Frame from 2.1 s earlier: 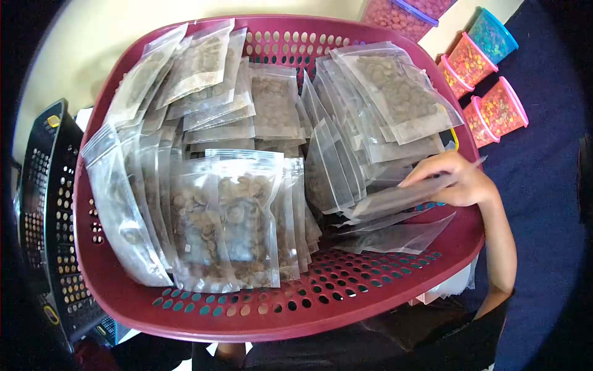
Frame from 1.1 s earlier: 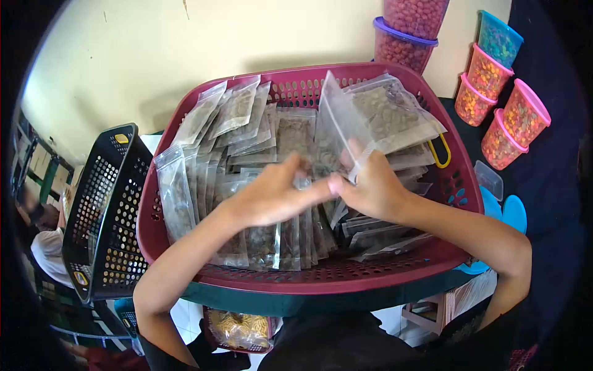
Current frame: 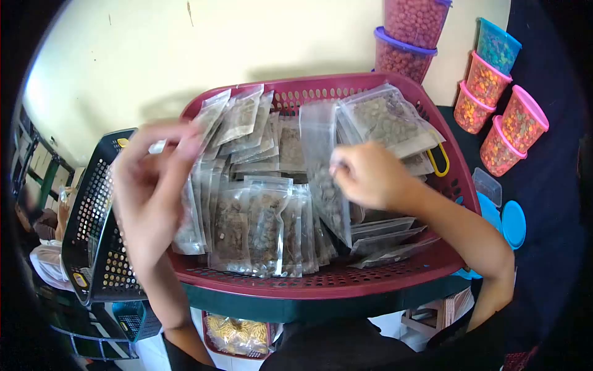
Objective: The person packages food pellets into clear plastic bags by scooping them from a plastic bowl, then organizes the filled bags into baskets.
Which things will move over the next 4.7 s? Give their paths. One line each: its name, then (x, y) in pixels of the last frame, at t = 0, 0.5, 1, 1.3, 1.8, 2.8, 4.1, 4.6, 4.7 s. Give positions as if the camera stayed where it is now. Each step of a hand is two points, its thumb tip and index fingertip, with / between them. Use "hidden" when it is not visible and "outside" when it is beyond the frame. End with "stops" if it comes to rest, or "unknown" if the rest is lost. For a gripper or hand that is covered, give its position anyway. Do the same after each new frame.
clear bag of brown pellets: (326, 176) (303, 113) (314, 141) (299, 130) (312, 133) (312, 130) (324, 101) (317, 104) (317, 105)
left hand: (186, 148)/(189, 147) (142, 289)/(156, 283) (162, 280)/(172, 280) (158, 281)/(170, 281) (160, 281)/(170, 279) (172, 288)/(180, 287) (268, 168)/(269, 163) (319, 170)/(319, 164) (320, 169)/(321, 161)
right hand: (341, 169)/(344, 169) (334, 84)/(327, 83) (325, 111)/(331, 100) (310, 180)/(298, 143) (317, 168)/(309, 145) (325, 165)/(320, 135) (328, 131)/(333, 114) (321, 133)/(330, 119) (322, 132)/(330, 119)

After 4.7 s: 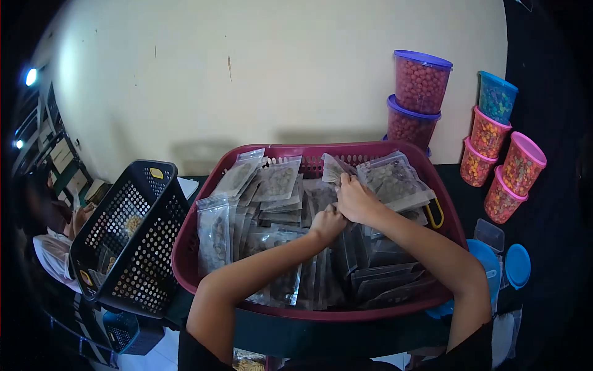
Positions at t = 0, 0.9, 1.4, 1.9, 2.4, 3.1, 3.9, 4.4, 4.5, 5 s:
clear bag of brown pellets: (336, 171) (332, 172) (334, 191) (340, 192) (337, 199) stops
clear bag of brown pellets: (320, 196) (308, 186) (309, 186) (308, 197) stops
clear bag of brown pellets: (248, 263) (248, 263) (248, 263) (248, 263) (248, 263) (252, 263) (331, 241) (338, 259) (336, 261) (333, 264)
left hand: (335, 223)/(337, 216) (307, 212)/(312, 196) (326, 233)/(316, 212) (292, 209)/(295, 185) (260, 215)/(270, 192) (219, 261)/(226, 239) (260, 282)/(273, 265) (274, 293)/(286, 272) stops
right hand: (339, 192)/(346, 182) (338, 187)/(345, 179) (336, 219)/(333, 196) (355, 229)/(341, 195) (308, 241)/(297, 226) (266, 273)/(252, 269) (353, 252)/(350, 250) (345, 290)/(348, 288) (346, 288)/(349, 285) (339, 287)/(339, 284)

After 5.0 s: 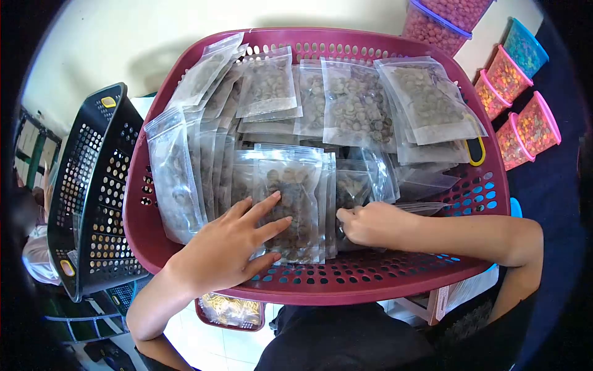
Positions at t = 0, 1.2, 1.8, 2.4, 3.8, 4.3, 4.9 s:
clear bag of brown pellets: (354, 202) (392, 227) (392, 227) hidden hidden hidden hidden
clear bag of brown pellets: (291, 204) (326, 199) (418, 201) (372, 208) (358, 211) (356, 205) (356, 205)
clear bag of brown pellets: (176, 176) (176, 176) (176, 176) (176, 176) (176, 176) (176, 176) (247, 162)
left hand: (274, 258)/(288, 222) (328, 261)/(333, 181) (324, 225)/(327, 197) (301, 217)/(312, 210) (332, 223)/(341, 212) (131, 265)/(87, 201) (152, 309)/(130, 276)
right hand: (358, 232)/(358, 226) (377, 193)/(367, 163) (435, 176)/(433, 167) (393, 192)/(389, 190) (354, 235)/(353, 172) (286, 183)/(299, 172) (272, 163)/(272, 172)

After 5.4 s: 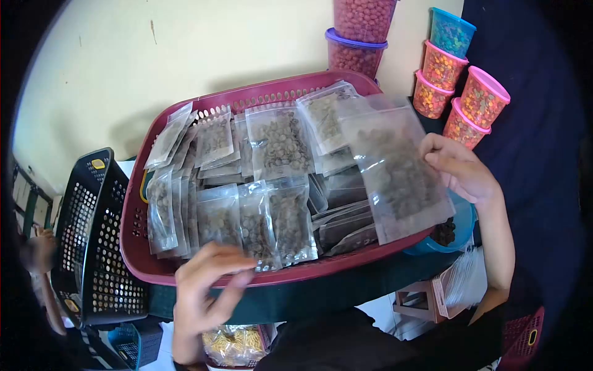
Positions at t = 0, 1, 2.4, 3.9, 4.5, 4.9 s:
clear bag of brown pellets: (397, 171) (452, 142) (448, 147) (449, 154) (438, 174) (345, 209)
left hand: (244, 282)/(246, 263) (365, 236)/(382, 212) (353, 213)/(368, 192) (360, 204)/(366, 187) (403, 160)/(379, 164) (328, 193)/(319, 187)
right hand: (428, 157)/(424, 161) (476, 134)/(470, 139) (475, 139)/(467, 147) (475, 147)/(468, 154) (453, 172)/(440, 171) (453, 169)/(435, 158)

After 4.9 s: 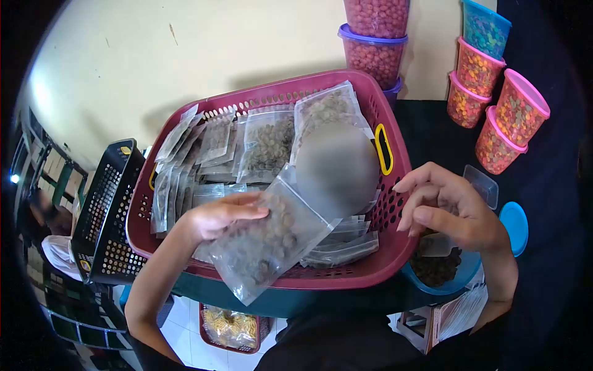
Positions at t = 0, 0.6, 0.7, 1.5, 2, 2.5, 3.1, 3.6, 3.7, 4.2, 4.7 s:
clear bag of brown pellets: (274, 232) (323, 234) (331, 235) (343, 216) (345, 217) (354, 200) stops
clear bag of brown pellets: (159, 200) (159, 200) (159, 200) (159, 200) (159, 200) (159, 200) (159, 200) (147, 195) (146, 195) (269, 231) (291, 242)
left hand: (269, 211)/(280, 200) (341, 208)/(338, 206) (337, 205)/(337, 211) (350, 235)/(319, 200) (360, 228)/(334, 202) (157, 234)/(164, 222) (128, 222)/(131, 211) (134, 212)/(143, 180) (125, 211)/(137, 176) (192, 262)/(196, 233) (233, 286)/(255, 223)
right hand: (417, 213)/(400, 191) (398, 237)/(388, 219) (393, 238)/(383, 220) (413, 252)/(404, 227) (390, 273)/(380, 249) (217, 249)/(216, 241) (174, 191)/(181, 196) (174, 172)/(186, 178) (162, 175)/(177, 181) (252, 198)/(262, 200) (293, 209)/(320, 202)

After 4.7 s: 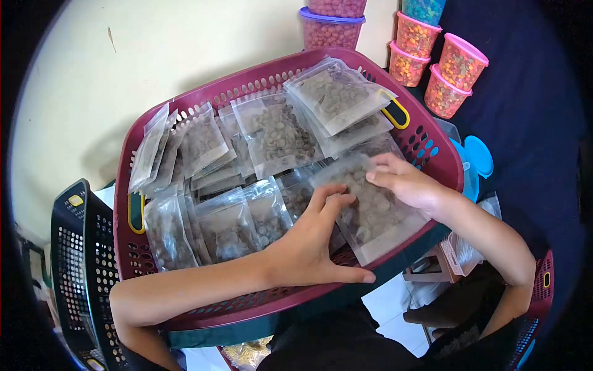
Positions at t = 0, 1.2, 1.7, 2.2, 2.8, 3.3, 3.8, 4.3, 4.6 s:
clear bag of brown pellets: (374, 208) (360, 194) (360, 194) (360, 194) (360, 194) (360, 194) (360, 194) (360, 194) hidden
clear bag of brown pellets: (170, 234) (170, 234) (183, 223) (307, 217) (297, 223) (304, 217) (304, 217) (304, 217) hidden
left hand: (369, 277)/(353, 197) (163, 337)/(137, 285) outside/(152, 352) (169, 363)/(158, 336) (178, 367)/(165, 341) outside/(200, 361) (371, 281)/(406, 286) (459, 276)/(468, 289) (482, 288)/(487, 300)
right hand: (367, 174)/(369, 165) (193, 227)/(214, 225) (200, 199)/(205, 200) (334, 205)/(338, 201) (300, 224)/(287, 181) (302, 258)/(289, 198) (333, 337)/(322, 313) (441, 318)/(443, 293) (467, 303)/(472, 278)

